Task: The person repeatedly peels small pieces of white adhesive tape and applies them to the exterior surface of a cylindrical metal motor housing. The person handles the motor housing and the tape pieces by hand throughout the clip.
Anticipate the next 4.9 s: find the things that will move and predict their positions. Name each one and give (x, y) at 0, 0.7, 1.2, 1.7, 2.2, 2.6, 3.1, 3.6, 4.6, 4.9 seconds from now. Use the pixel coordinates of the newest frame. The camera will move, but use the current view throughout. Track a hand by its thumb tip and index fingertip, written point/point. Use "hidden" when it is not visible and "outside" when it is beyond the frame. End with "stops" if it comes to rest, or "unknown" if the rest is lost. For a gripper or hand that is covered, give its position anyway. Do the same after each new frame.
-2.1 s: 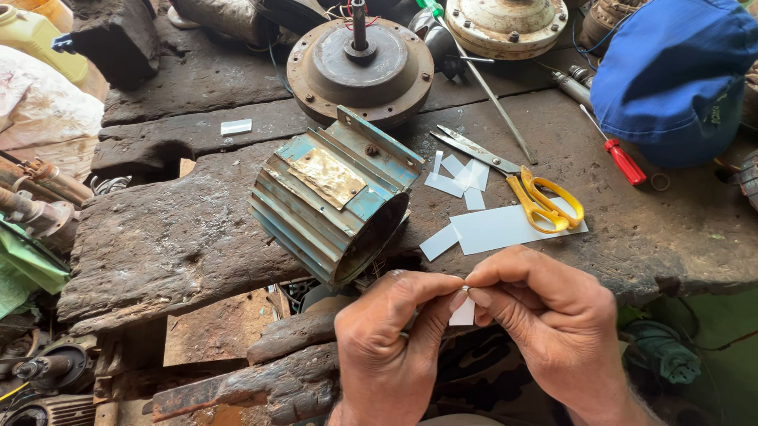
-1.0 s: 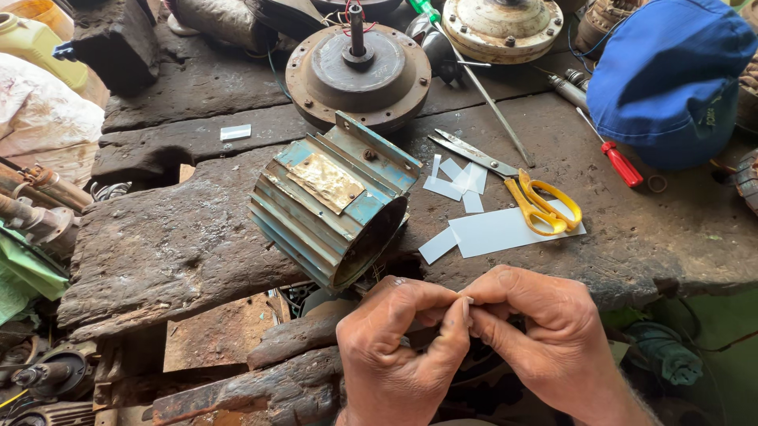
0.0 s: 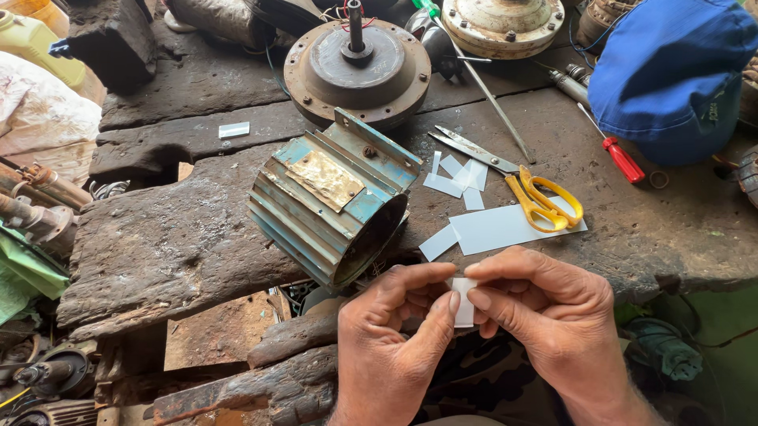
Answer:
small white tape piece: (463, 302) (468, 315) (469, 322) (464, 283) (468, 311) (469, 316) (467, 309) (452, 301) (457, 297) (442, 287)
left hand: (456, 301)/(452, 275) (458, 304)/(458, 291) (459, 307)/(460, 296) (468, 300)/(458, 281) (462, 296)/(454, 288) (465, 307)/(453, 298) (460, 302)/(447, 296) (454, 300)/(440, 297) (450, 310)/(442, 286) (427, 306)/(405, 285)
right hand: (479, 300)/(475, 274) (479, 303)/(473, 286) (481, 304)/(472, 294) (469, 310)/(475, 282) (477, 295)/(475, 289) (473, 302)/(476, 293) (484, 300)/(470, 287) (458, 315)/(463, 300) (463, 321)/(456, 278) (460, 305)/(454, 277)

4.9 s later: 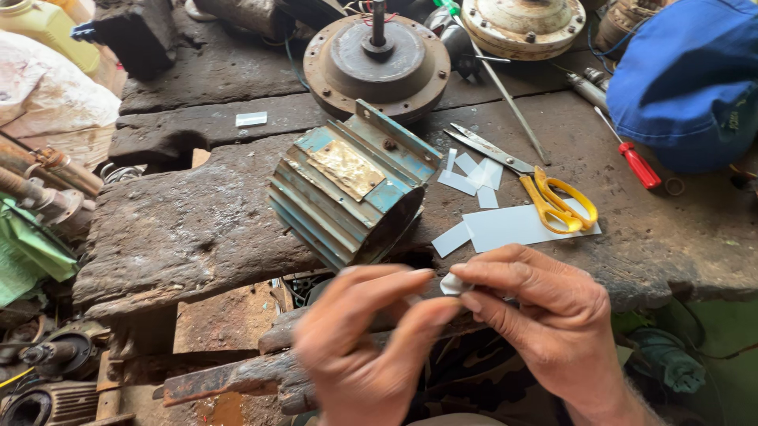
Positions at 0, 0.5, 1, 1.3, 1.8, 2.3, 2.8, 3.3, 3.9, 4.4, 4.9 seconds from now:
blue finned metal motor housing: (351, 192) (352, 194) (367, 176) (371, 173) (371, 173) (370, 175) (370, 175) (370, 175) (345, 193) stops
small white tape piece: (451, 284) (422, 244) hidden hidden hidden hidden hidden hidden hidden hidden hidden
small white tape piece: (451, 239) (451, 239) (451, 239) (451, 239) (451, 239) (451, 239) (451, 239) (451, 239) (451, 239) (469, 297) (462, 295)
left hand: (438, 301)/(417, 279) (311, 203)/(321, 187) (345, 151)/(340, 168) (362, 133)/(347, 173) (357, 136)/(353, 160) (349, 138)/(361, 176) (349, 138)/(358, 173) (348, 139)/(357, 173) (299, 198)/(307, 176) (318, 206)/(261, 179) (454, 281)/(456, 276)
right hand: (469, 302)/(464, 274) (432, 265)/(425, 232) (417, 209)/(413, 192) (418, 205)/(414, 193) (411, 202)/(419, 180) (412, 214)/(417, 204) (410, 208)/(407, 194) (408, 219)/(406, 202) (448, 229)/(453, 190) (468, 319)/(456, 283) (475, 296)/(460, 250)

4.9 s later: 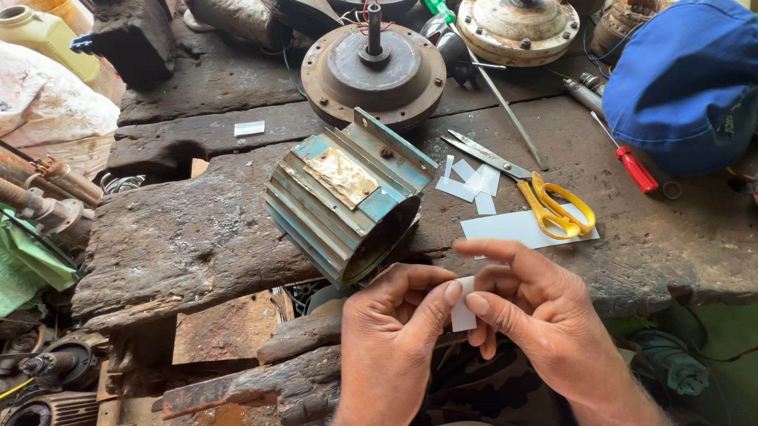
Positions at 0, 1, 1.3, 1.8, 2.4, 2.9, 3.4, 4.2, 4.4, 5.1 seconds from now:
small white tape piece: (462, 303) (468, 322) (466, 323) (463, 284) (466, 322) (476, 315) (470, 309) (461, 302) (463, 316) (472, 326)
left hand: (454, 288)/(456, 283) (457, 304)/(456, 291) (457, 307)/(456, 294) (468, 304)/(457, 281) (464, 296)/(449, 293) (476, 309)/(464, 305) (467, 300)/(456, 301) (454, 303)/(440, 265) (456, 306)/(453, 280) (463, 313)/(464, 300)
right hand: (475, 303)/(459, 256) (478, 305)/(470, 287) (475, 304)/(467, 294) (469, 312)/(476, 291) (478, 308)/(476, 300) (480, 301)/(475, 295) (467, 315)/(467, 303) (476, 307)/(474, 266) (478, 310)/(475, 286) (486, 311)/(478, 292)

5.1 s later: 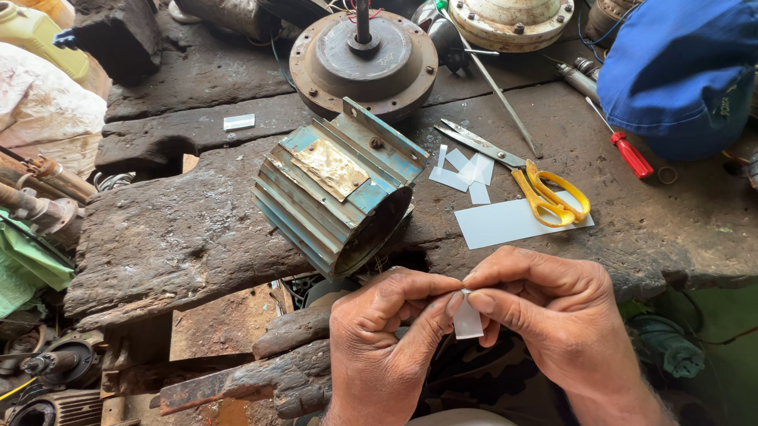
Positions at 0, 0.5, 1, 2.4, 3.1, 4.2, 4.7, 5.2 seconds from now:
blue finned metal motor housing: (338, 189) (338, 189) (338, 189) (338, 189) (338, 189) (338, 189) (343, 189) (351, 201)
small white tape piece: (468, 316) (465, 316) (456, 293) (474, 305) (446, 294) (426, 282) (395, 226) hidden
left hand: (458, 303)/(459, 290) (456, 301)/(453, 292) (455, 291)/(452, 271) (461, 301)/(452, 292) (437, 294)/(433, 288) (436, 304)/(422, 285) (314, 208)/(289, 172) (348, 230)/(319, 186)
right hand: (482, 300)/(473, 282) (473, 299)/(466, 285) (469, 301)/(466, 281) (480, 288)/(470, 281) (455, 303)/(460, 290) (442, 323)/(434, 286) (406, 241)/(402, 220) (405, 233)/(403, 223)

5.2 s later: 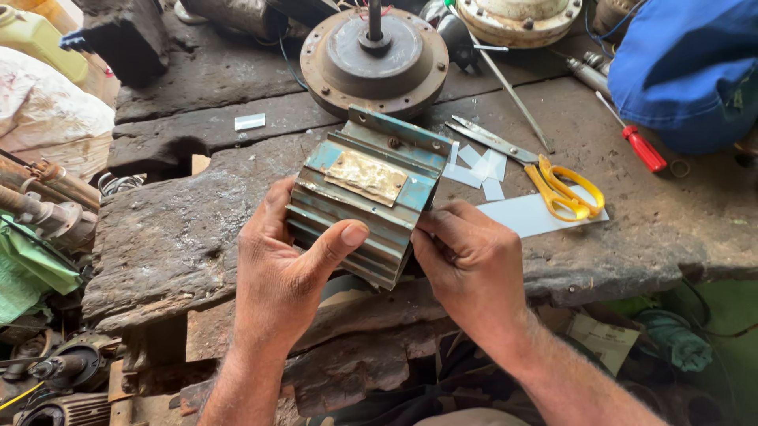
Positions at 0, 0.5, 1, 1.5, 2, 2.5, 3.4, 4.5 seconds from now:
small white tape piece: (462, 175) (462, 175) (462, 175) (462, 175) (462, 175) (462, 175) (472, 268) (487, 318)
left hand: (364, 228)/(331, 185) (358, 227)/(319, 180) (357, 231)/(346, 210) (359, 228)/(346, 211) (356, 232)/(343, 212) (354, 230)/(322, 189) (298, 281)/(245, 250) (477, 303)/(473, 287)
right hand: (417, 231)/(415, 221) (409, 231)/(416, 225) (411, 232)/(416, 227) (411, 229)/(416, 225) (410, 240)/(407, 227) (457, 216)/(474, 171) (468, 308)/(471, 271) (492, 306)/(490, 293)

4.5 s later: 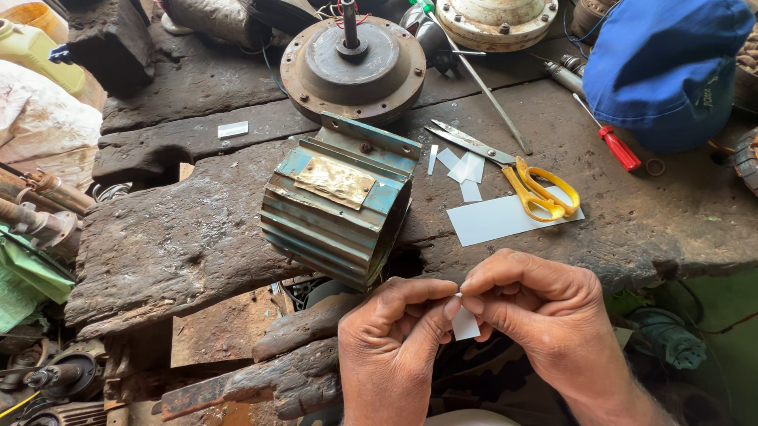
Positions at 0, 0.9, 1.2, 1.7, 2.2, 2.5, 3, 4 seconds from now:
small white tape piece: (464, 318) (470, 324) (472, 289) (467, 300) (470, 308) (473, 309) (472, 313) (470, 321)
left hand: (458, 304)/(455, 288) (460, 307)/(458, 298) (464, 298)/(450, 287) (466, 296)/(455, 284) (473, 307)/(457, 300) (472, 305)/(456, 298) (462, 302)/(451, 298) (462, 310)/(462, 293)

